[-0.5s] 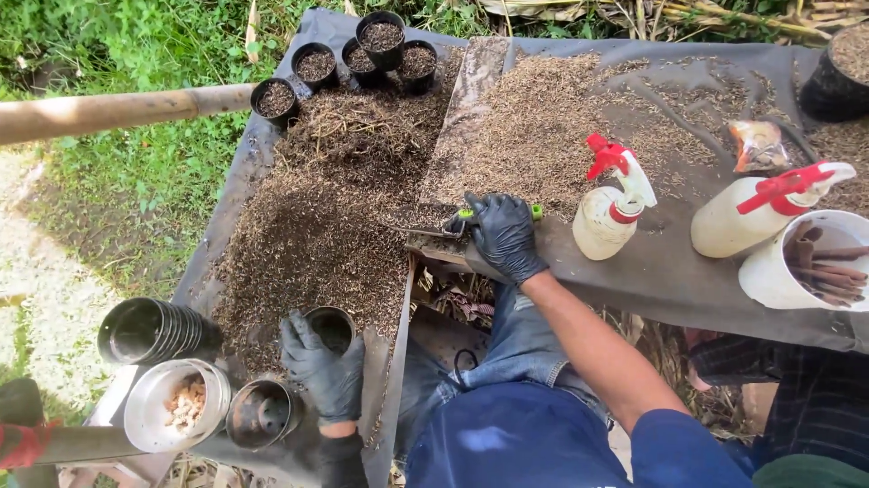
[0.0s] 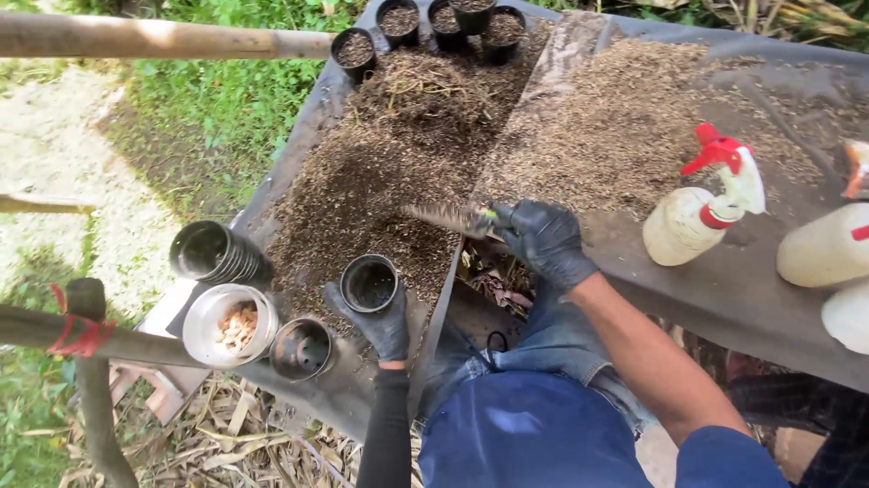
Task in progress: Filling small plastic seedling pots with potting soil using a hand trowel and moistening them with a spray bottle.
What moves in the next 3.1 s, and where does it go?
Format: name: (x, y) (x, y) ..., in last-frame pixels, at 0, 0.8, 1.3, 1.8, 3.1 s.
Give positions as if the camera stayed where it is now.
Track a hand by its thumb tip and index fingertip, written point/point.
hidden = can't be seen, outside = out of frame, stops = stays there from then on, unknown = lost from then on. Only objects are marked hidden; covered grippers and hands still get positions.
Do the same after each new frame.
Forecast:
small black plastic pot: (369, 285) (378, 295) (373, 275) (377, 269) (381, 269)
green-handled hand trowel: (470, 222) (414, 221) (372, 240) (480, 177) (516, 197)
left hand: (397, 289)/(321, 287) (409, 294)/(342, 290) (400, 268)/(342, 268) (413, 274)/(354, 263) (414, 272)/(357, 265)
right hand: (502, 229)/(499, 207) (422, 222)/(426, 230) (405, 182)/(407, 183) (511, 181)/(510, 164) (538, 202)/(580, 163)

